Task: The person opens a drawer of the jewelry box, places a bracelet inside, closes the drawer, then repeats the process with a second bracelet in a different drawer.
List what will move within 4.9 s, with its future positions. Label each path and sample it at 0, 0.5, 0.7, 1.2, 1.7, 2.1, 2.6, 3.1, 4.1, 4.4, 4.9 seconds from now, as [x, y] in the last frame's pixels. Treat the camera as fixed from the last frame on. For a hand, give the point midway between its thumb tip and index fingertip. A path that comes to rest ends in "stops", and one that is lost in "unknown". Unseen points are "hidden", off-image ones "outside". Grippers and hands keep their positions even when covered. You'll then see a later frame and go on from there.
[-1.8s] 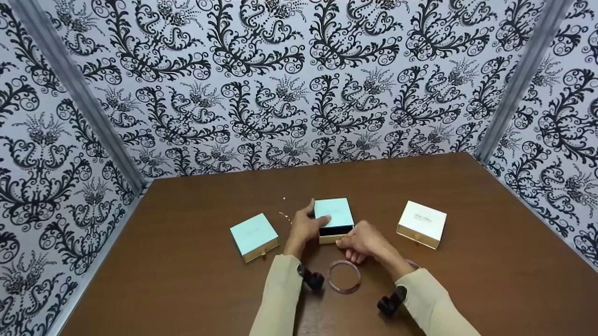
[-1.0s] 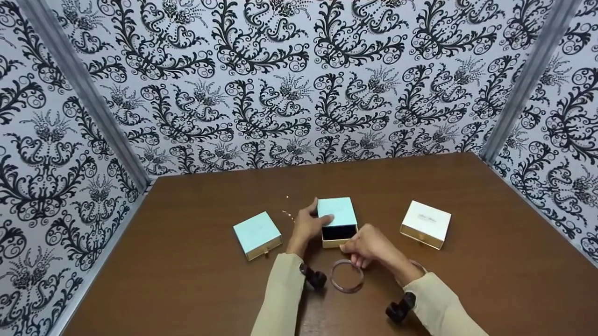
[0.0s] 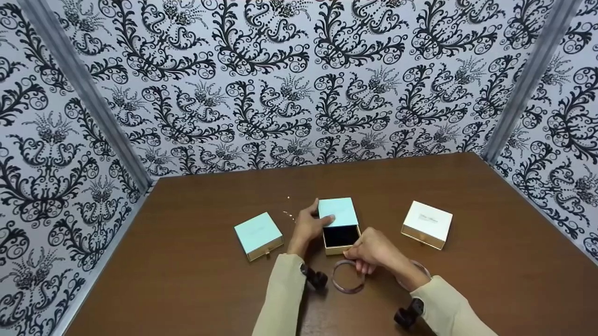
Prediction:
translucent purple bangle: [348, 276] [348, 276] [348, 276] [348, 276] [348, 276] [348, 277] [351, 278] [351, 261] [343, 238] stops
right hand: [349, 262] [350, 264] [349, 264] [353, 266] [356, 270] [358, 272] [362, 271] [366, 258] [358, 239] stops

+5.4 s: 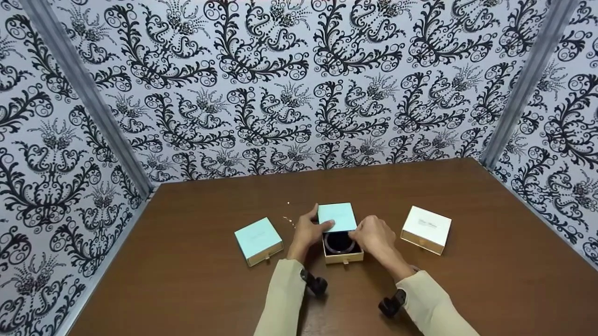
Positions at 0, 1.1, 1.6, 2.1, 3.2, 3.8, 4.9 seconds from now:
right hand: [355, 240] [353, 236] [351, 249] [350, 259] [344, 269] [343, 265] [343, 258]

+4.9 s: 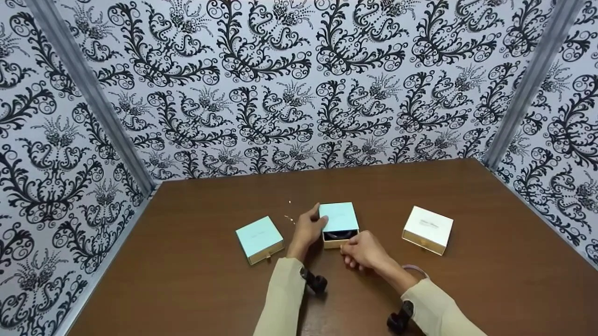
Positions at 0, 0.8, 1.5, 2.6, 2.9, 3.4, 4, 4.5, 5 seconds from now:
left hand: [324, 212] [324, 212] [324, 211] [324, 212] [324, 212] [324, 212] [323, 213] [336, 211] [374, 222]
right hand: [344, 257] [343, 252] [342, 248] [341, 245] [340, 245] [341, 245] [348, 244] [382, 225] [411, 216]

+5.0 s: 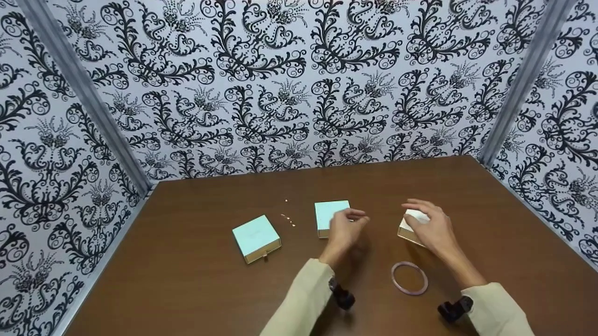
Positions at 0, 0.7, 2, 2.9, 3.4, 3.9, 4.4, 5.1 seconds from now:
gold drawer of white jewelry box: [408, 236] [408, 236] [425, 242] [426, 242] [423, 242] [422, 243] [420, 245] [418, 247]
left hand: [370, 220] [409, 234] [419, 248] [418, 248] [416, 250] [413, 254] [413, 258] [412, 264]
right hand: [407, 213] [429, 208] [430, 217] stops

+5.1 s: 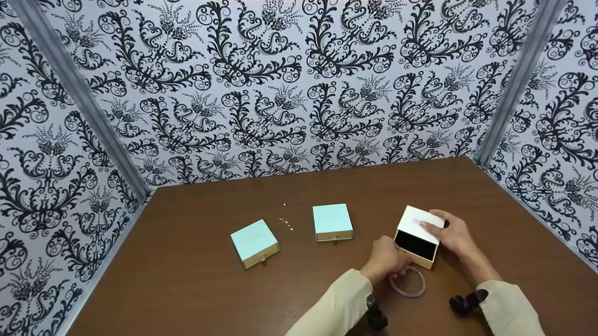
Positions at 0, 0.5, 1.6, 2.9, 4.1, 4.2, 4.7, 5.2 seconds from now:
translucent pink-purple bangle: [407, 281] [407, 281] [407, 281] [406, 282] [404, 270] [403, 269] [411, 257] [410, 252]
left hand: [410, 266] [409, 268] [408, 272] [398, 274] unknown

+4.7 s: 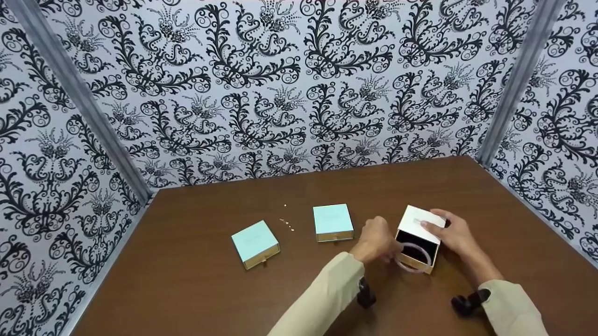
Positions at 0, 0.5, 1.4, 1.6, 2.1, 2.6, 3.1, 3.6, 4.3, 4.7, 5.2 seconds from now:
left hand: [397, 250] [398, 245] [406, 238] [405, 237] [403, 239] [403, 238] [406, 249] [405, 265] [410, 271] stops

